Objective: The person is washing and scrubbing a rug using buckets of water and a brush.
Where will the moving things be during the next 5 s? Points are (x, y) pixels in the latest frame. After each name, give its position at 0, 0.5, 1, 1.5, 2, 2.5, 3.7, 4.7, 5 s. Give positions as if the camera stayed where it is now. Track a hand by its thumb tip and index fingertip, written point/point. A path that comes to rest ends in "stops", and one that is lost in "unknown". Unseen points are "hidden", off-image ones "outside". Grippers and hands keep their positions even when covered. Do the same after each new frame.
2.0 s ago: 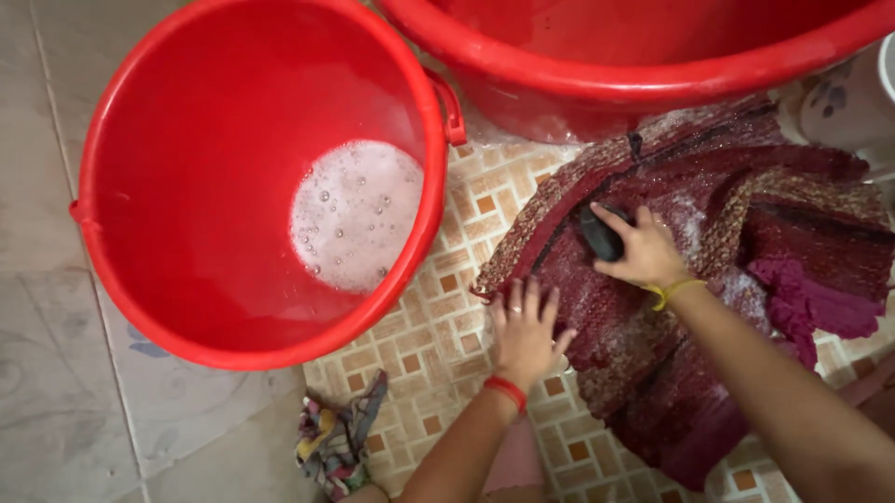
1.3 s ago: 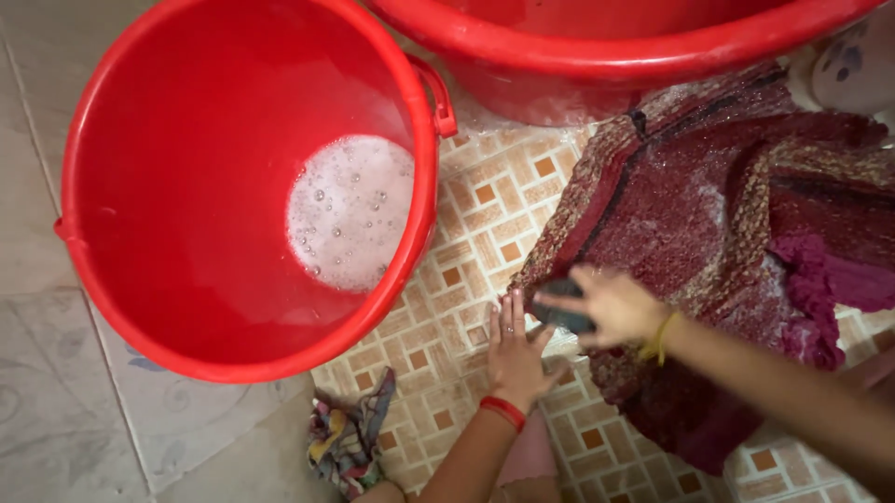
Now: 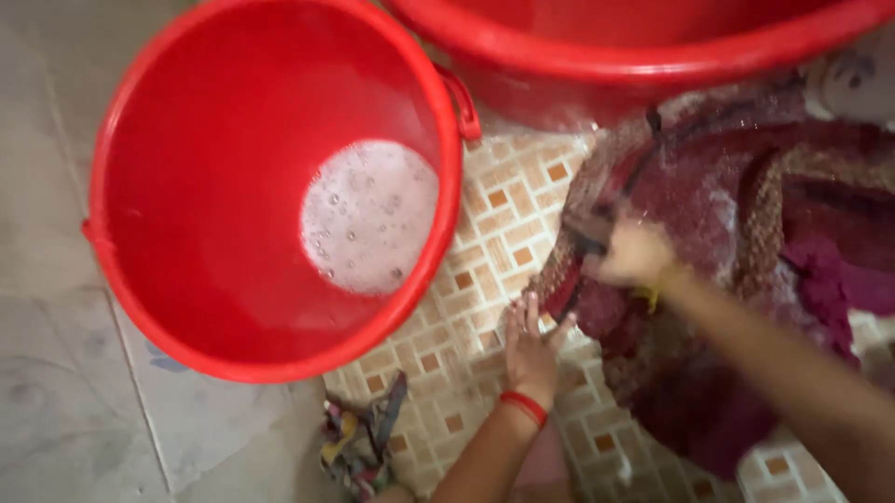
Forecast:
maroon striped woven rug: (727, 263) (727, 263) (686, 281) (666, 275) (642, 287) (625, 264) (650, 304) (650, 287) (656, 297)
black oval scrub brush: (590, 232) (652, 256) (592, 288) (667, 231) (651, 281) (632, 278) (571, 303) (586, 239) (648, 209)
left hand: (582, 377)/(569, 316) (571, 362)/(552, 314) (536, 317)/(511, 284) (556, 341)/(547, 327) (548, 317)/(553, 296) (586, 247)/(604, 232) (540, 385)/(540, 295) (535, 383)/(549, 292) (572, 315)/(563, 270)
right hand: (584, 267)/(572, 214) (647, 295)/(634, 239) (579, 314)/(594, 255) (642, 261)/(673, 200) (626, 304)/(659, 246) (630, 296)/(649, 236) (584, 292)/(592, 240) (581, 268)/(575, 228) (629, 233)/(663, 170)

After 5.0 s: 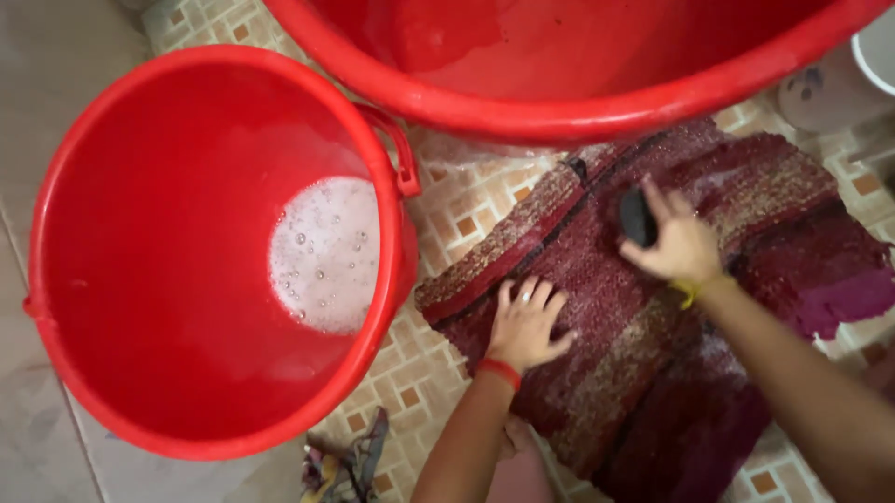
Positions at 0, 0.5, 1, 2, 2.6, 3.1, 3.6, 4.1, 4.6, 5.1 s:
maroon striped woven rug: (657, 307) (653, 317) (672, 324) (645, 302) (652, 301) (645, 301) (640, 310) (655, 313) (652, 308) (649, 319)
black oval scrub brush: (639, 218) (653, 294) (565, 302) (571, 245) (585, 165) (629, 227) (609, 241) (591, 254) (586, 205) (612, 232)
left hand: (575, 333)/(561, 287) (555, 318)/(544, 277) (555, 361)/(550, 327) (537, 372)/(536, 357) (544, 367)/(540, 347) (530, 282)/(543, 250) (529, 307)/(529, 273) (564, 303)/(551, 290) (552, 295)/(531, 221) (556, 295)/(572, 248)
right hand: (623, 244)/(649, 177) (622, 304)/(625, 253) (579, 317)/(553, 262) (583, 274)/(552, 235) (570, 203)/(571, 155) (599, 240)/(650, 200) (591, 262)/(629, 206) (572, 280)/(585, 226) (581, 235)/(577, 191) (601, 246)/(619, 197)

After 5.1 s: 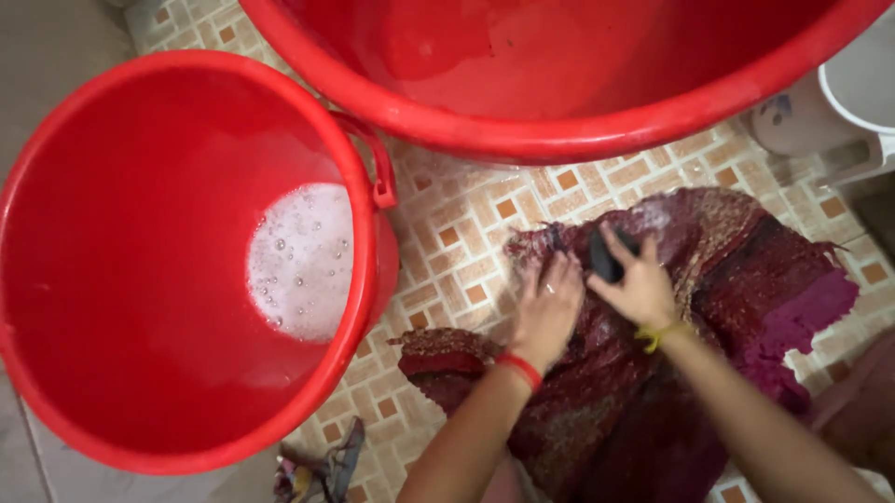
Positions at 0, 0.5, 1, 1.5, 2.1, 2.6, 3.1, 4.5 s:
maroon striped woven rug: (643, 349) (621, 325) (614, 312) (633, 309) (600, 317) (576, 320) (576, 308) (590, 314)
black oval scrub brush: (611, 251) (601, 252) (688, 174) (719, 167) (676, 268) (686, 238) (658, 198) (616, 260)
left hand: (547, 315)/(568, 267) (507, 258)/(492, 218) (540, 362)/(524, 268) (532, 357)/(528, 264) (594, 372)/(600, 364) (535, 403)/(534, 381) (544, 398)/(540, 393) (547, 386)/(528, 285)
right hand: (598, 266)/(621, 214) (590, 279)/(601, 224) (634, 201)/(690, 157) (688, 193)/(716, 144) (647, 289)/(691, 243) (664, 280)/(667, 223) (637, 235)/(656, 197) (608, 315)/(585, 271)

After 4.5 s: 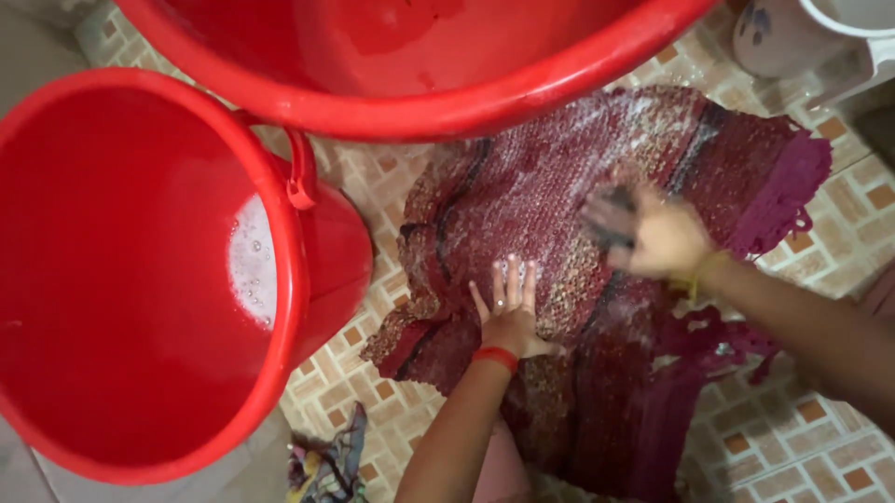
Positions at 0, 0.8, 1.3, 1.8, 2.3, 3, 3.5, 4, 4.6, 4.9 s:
maroon striped woven rug: (594, 279) (584, 269) (572, 264) (566, 274) (572, 269) (559, 265) (563, 265) (556, 257) (543, 209) (538, 201)
black oval scrub brush: (613, 219) (680, 164) (638, 273) (646, 233) (690, 150) (615, 311) (633, 312) (697, 193) (687, 182) (679, 179)
left hand: (560, 359)/(526, 260) (565, 354)/(535, 263) (597, 351)/(604, 347) (569, 365)/(577, 352) (572, 334)/(521, 245) (567, 336)/(516, 241) (566, 334)/(518, 239) (561, 326)/(534, 243) (512, 268)/(538, 237) (519, 358)/(550, 327)
right hand: (612, 277)/(581, 236) (676, 200)/(672, 141) (637, 316)/(614, 254) (657, 265)/(637, 210) (656, 218)/(646, 159) (636, 304)/(601, 257) (661, 317)/(618, 271) (675, 232)/(677, 167) (666, 226)/(663, 157) (660, 226)/(656, 156)

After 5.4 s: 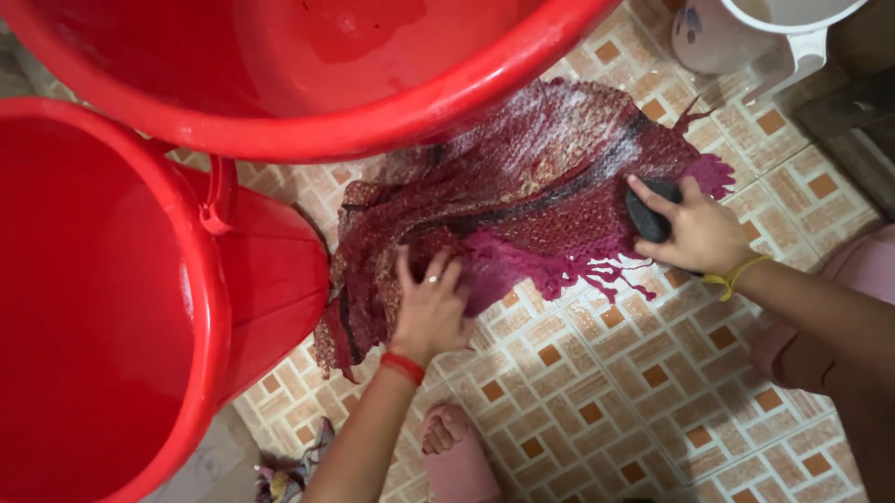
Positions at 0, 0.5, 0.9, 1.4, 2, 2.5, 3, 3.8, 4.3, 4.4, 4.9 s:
maroon striped woven rug: (510, 212) (514, 230) (499, 244) (514, 250) (506, 256) (507, 255) (513, 252) (511, 249) (508, 254) (508, 243) (513, 238)
black oval scrub brush: (653, 208) (625, 231) (578, 268) (685, 144) (586, 276) (553, 318) (629, 320) (599, 306) (552, 311) (582, 254) (802, 183)
left hand: (469, 315)/(463, 290) (550, 317)/(555, 295) (540, 302)/(523, 250) (540, 314)/(497, 232) (534, 329)/(497, 236) (527, 330)/(503, 234) (532, 331)/(501, 232) (534, 326)/(500, 226) (531, 325)/(498, 227) (532, 325)/(498, 225) (514, 280)/(495, 229)
right hand: (636, 254)/(628, 182) (605, 276)/(601, 205) (579, 313)/(546, 253) (632, 201)/(644, 156) (584, 318)/(568, 265) (560, 338)/(542, 286) (647, 326)/(619, 266) (610, 324)/(580, 278) (572, 320)/(544, 266) (588, 296)/(563, 240) (761, 220)/(784, 150)

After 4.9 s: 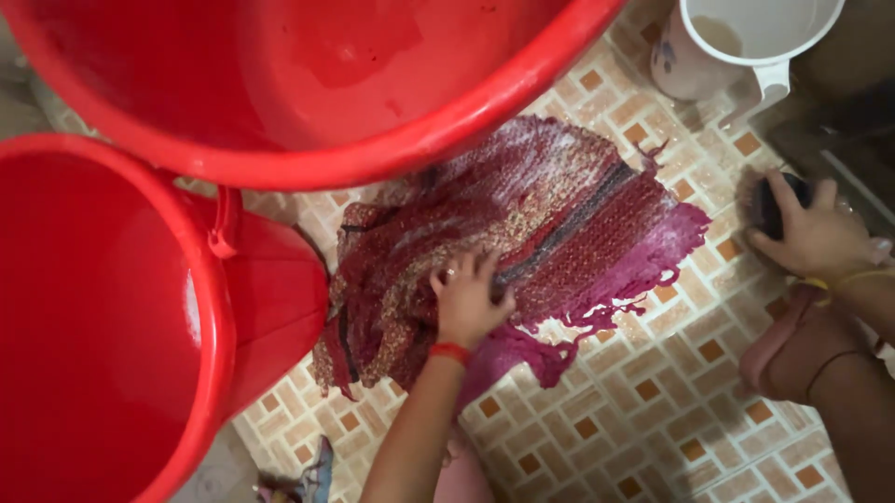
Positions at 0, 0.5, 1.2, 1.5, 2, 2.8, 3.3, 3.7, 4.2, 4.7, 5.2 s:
maroon striped woven rug: (503, 254) (508, 240) (572, 263) (542, 256) (536, 269) (584, 300) stops
left hand: (504, 296)/(486, 246) (496, 262)/(482, 270) (508, 334)/(519, 297) (514, 365)/(472, 283) (525, 354)/(521, 294) (545, 421)/(523, 361) (596, 489)/(578, 417) outside/(588, 427) (621, 457)/(574, 362) (762, 472)/(736, 325) outside/(754, 369)
right hand: (742, 241)/(762, 173) (566, 272)/(575, 253) (617, 248)/(590, 247) (600, 280)/(603, 241) (560, 372)/(533, 302) (689, 426)/(661, 334) outside/(782, 438) (727, 501)/(718, 390) (756, 493)/(751, 366) outside/(772, 404) outside/(744, 407)

